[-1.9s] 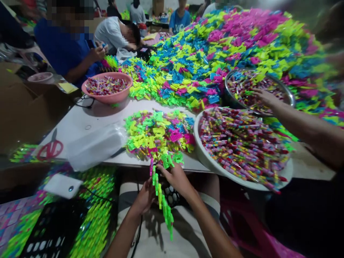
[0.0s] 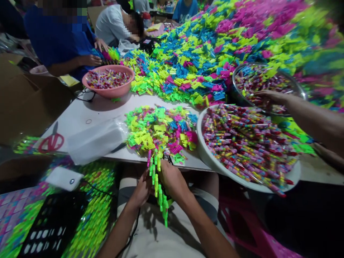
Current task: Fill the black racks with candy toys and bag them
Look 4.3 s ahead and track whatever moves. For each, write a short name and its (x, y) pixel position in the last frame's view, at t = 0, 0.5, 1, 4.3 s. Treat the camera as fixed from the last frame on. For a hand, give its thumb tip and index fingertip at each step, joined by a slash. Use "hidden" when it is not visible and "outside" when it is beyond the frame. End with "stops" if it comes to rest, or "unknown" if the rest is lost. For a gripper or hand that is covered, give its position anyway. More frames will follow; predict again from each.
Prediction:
pink candy toy gun: (174, 148) (175, 149) (169, 170) hidden
right hand: (159, 168)/(156, 167) (182, 158)/(180, 154) (162, 173)/(160, 172) (173, 161)/(177, 167)

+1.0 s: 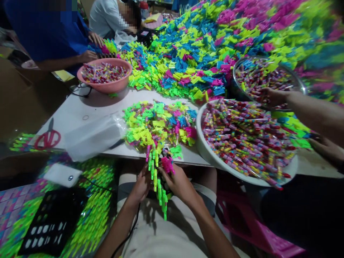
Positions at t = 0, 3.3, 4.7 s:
black plastic rack with holes: (161, 176) (163, 170) (163, 168)
left hand: (159, 173)/(153, 169) (155, 173)/(152, 171) (150, 172)/(155, 174)
right hand: (161, 168)/(159, 168) (172, 156)/(176, 162) (169, 142)/(171, 142)

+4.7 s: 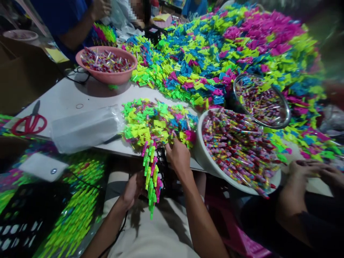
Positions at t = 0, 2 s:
left hand: (147, 172)/(150, 175) (152, 176)/(149, 179)
right hand: (168, 143)/(170, 144) (159, 197)/(154, 193)

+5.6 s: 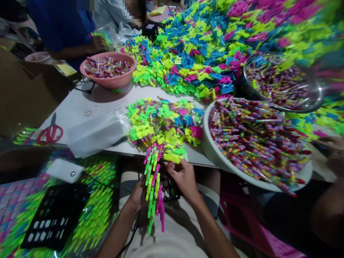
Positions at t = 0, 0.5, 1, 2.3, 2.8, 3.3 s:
black plastic rack with holes: hidden hidden (166, 184) (162, 176) stops
pink candy toy gun: hidden hidden (166, 210) (159, 200) (161, 200) (164, 199)
yellow candy toy gun: (172, 157) (172, 164) (162, 167) hidden hidden hidden
yellow candy toy gun: hidden hidden hidden hidden (171, 159) (162, 159)
right hand: (166, 163)/(172, 168) (163, 166)/(161, 164) (163, 168)/(161, 168) (166, 148)/(168, 150) (164, 166)/(165, 170) (161, 169)/(160, 169)

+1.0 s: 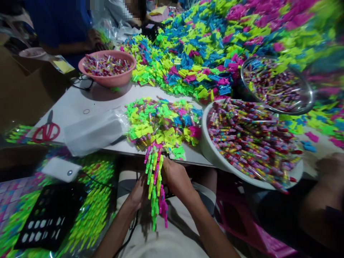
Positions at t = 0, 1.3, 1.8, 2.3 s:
black plastic rack with holes: (164, 183) (160, 175) stops
pink candy toy gun: (164, 209) (158, 199) (160, 198) (162, 197)
yellow candy toy gun: hidden hidden (170, 158) (161, 158)
left hand: (151, 177)/(150, 176) (147, 174)/(146, 167) unknown
right hand: (162, 167)/(159, 167) (165, 147)/(167, 149) (163, 165)/(164, 169) (159, 168)/(159, 168)

